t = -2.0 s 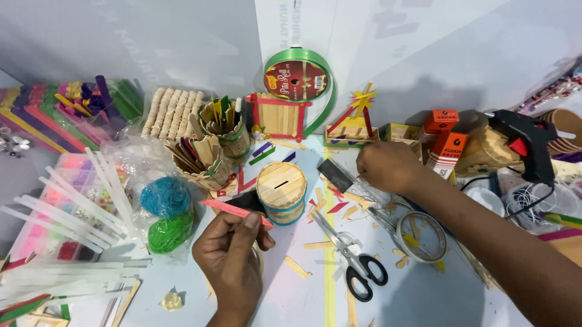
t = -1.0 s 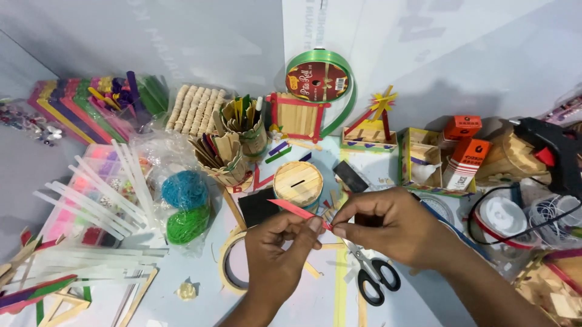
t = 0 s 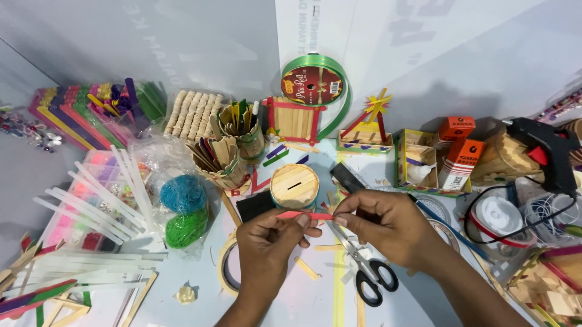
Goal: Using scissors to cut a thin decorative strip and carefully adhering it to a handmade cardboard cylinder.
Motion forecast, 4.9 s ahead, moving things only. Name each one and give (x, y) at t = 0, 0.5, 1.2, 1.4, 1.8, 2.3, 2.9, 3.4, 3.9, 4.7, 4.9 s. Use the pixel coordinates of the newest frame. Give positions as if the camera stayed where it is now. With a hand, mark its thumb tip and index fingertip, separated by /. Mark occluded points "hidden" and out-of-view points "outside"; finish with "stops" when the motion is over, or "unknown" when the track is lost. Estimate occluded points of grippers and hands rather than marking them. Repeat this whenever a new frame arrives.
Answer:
thin red craft strip: (306, 216) (314, 221) (313, 230) (309, 227) (311, 228) (329, 228) stops
left hand: (305, 217)/(311, 216) (317, 222)/(325, 222) (324, 226)/(328, 231) (320, 221)/(324, 226) (321, 221)/(325, 230) (330, 233)/(332, 232) (326, 231)/(332, 232) (325, 228)/(331, 229) (331, 236)/(331, 235) (330, 232)/(331, 233) (330, 231)/(331, 233)
right hand: (339, 220)/(337, 220) (340, 220)/(335, 222) (341, 227)/(334, 230) (334, 226)/(327, 222) (337, 231)/(328, 222) (343, 233)/(330, 223) (340, 233)/(330, 224) (340, 235)/(332, 226) (338, 240)/(333, 233) (337, 236)/(327, 222) (339, 225)/(335, 230)

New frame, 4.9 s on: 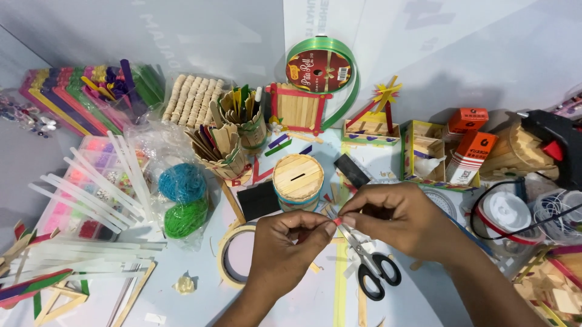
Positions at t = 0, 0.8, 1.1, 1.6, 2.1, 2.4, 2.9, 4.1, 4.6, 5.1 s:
black-handled scissors: (363, 254) (363, 254) (363, 254) (362, 253) (376, 249) (346, 256) (339, 249) (349, 247) (351, 247) (355, 251)
left hand: (335, 225)/(335, 227) (335, 228)/(335, 234) (327, 220)/(326, 223) (327, 223)/(327, 227) (329, 224)/(332, 228) (334, 227)/(334, 232) (333, 229)/(335, 234) (332, 228)/(333, 231) (337, 232)/(339, 237) (338, 234)/(340, 238)
right hand: (344, 219)/(340, 224) (358, 211)/(351, 212) (376, 267)/(374, 254) (372, 285)/(374, 266) (385, 307)/(375, 252) (346, 294)/(340, 251) (336, 279)/(336, 245) (351, 273)/(345, 245) (356, 279)/(347, 253) (355, 285)/(352, 253)

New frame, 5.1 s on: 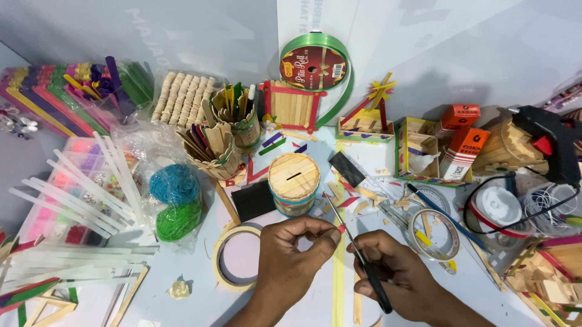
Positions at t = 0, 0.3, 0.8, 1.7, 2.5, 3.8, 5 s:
thin red craft strip: (341, 229) (343, 232) (346, 236) (351, 245) (355, 247) (331, 258) (310, 197)
black-handled scissors: (356, 250) (358, 250) (369, 254) (383, 257) (390, 218) (363, 226) (367, 189)
left hand: (337, 232)/(339, 236) (339, 235)/(342, 239) (341, 239)/(343, 239) (348, 247)/(350, 246) (350, 249)/(350, 254) (352, 256)/(350, 258) (323, 218)/(323, 213)
right hand: (354, 282)/(350, 251) (360, 285)/(354, 253) (379, 286)/(361, 259) (396, 292)/(377, 259) (384, 250)/(382, 214) (356, 254)/(361, 225) (333, 216)/(356, 196)

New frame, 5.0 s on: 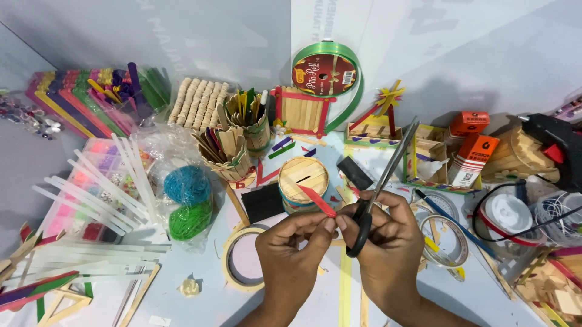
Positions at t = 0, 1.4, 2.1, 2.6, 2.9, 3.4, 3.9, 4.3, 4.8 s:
thin red craft strip: (318, 202) (358, 201) (342, 198) (343, 197) (344, 196) (340, 196) stops
black-handled scissors: (375, 194) (379, 191) (367, 229) (347, 250) (347, 249) stops
left hand: (331, 222)/(330, 217) (346, 232)/(347, 231) (333, 223)/(335, 227) (335, 224)/(337, 228) (335, 224)/(337, 230) stops
right hand: (340, 221)/(364, 201) (352, 222)/(373, 193) (351, 258)/(354, 230) (340, 279)/(337, 251) (341, 276)/(337, 251) stops

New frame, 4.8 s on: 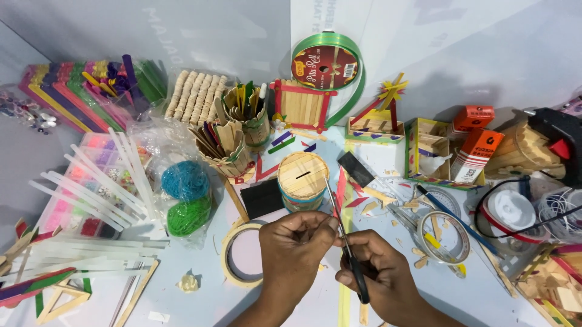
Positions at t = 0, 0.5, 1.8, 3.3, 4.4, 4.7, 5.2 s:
thin red craft strip: (340, 193) (343, 194) hidden hidden (360, 242) (359, 244) (354, 227)
black-handled scissors: (346, 242) (347, 243) (363, 245) (375, 223) (388, 190) stops
left hand: (334, 221)/(336, 230) (337, 223)/(339, 230) (342, 228)/(343, 236) (340, 226)/(342, 234) (356, 250)/(353, 258) (355, 246)/(355, 252) (358, 233)/(356, 219)
right hand: (338, 270)/(337, 244) (341, 273)/(338, 247) (356, 271)/(349, 244) (357, 242)/(367, 228) (366, 244)/(350, 234) (366, 246)/(355, 246) (362, 227)/(355, 226)

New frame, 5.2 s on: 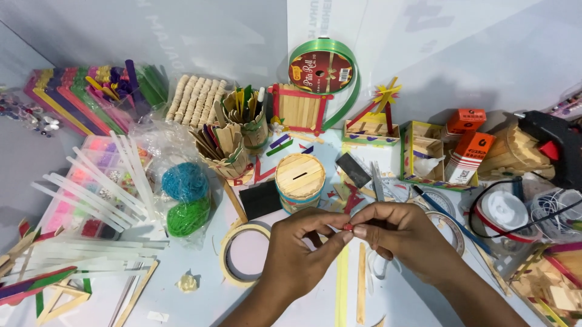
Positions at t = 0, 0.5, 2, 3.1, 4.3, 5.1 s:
thin red craft strip: (348, 227) (344, 222) (329, 216) (345, 209) (320, 225) (310, 230)
cylindrical stick-covered coin bank with blue bands: (300, 183) (300, 183) (297, 184) (311, 199) (273, 181) (277, 182)
left hand: (351, 233)/(350, 220) (345, 228)/(344, 221) (310, 206)/(280, 153) (322, 211)/(304, 165) (290, 193)/(264, 158) (293, 194)/(267, 157)
right hand: (356, 228)/(350, 227) (353, 223)/(350, 225) (335, 222)/(334, 219) (351, 211)/(351, 208) (321, 232)/(318, 221) (322, 229)/(320, 228)

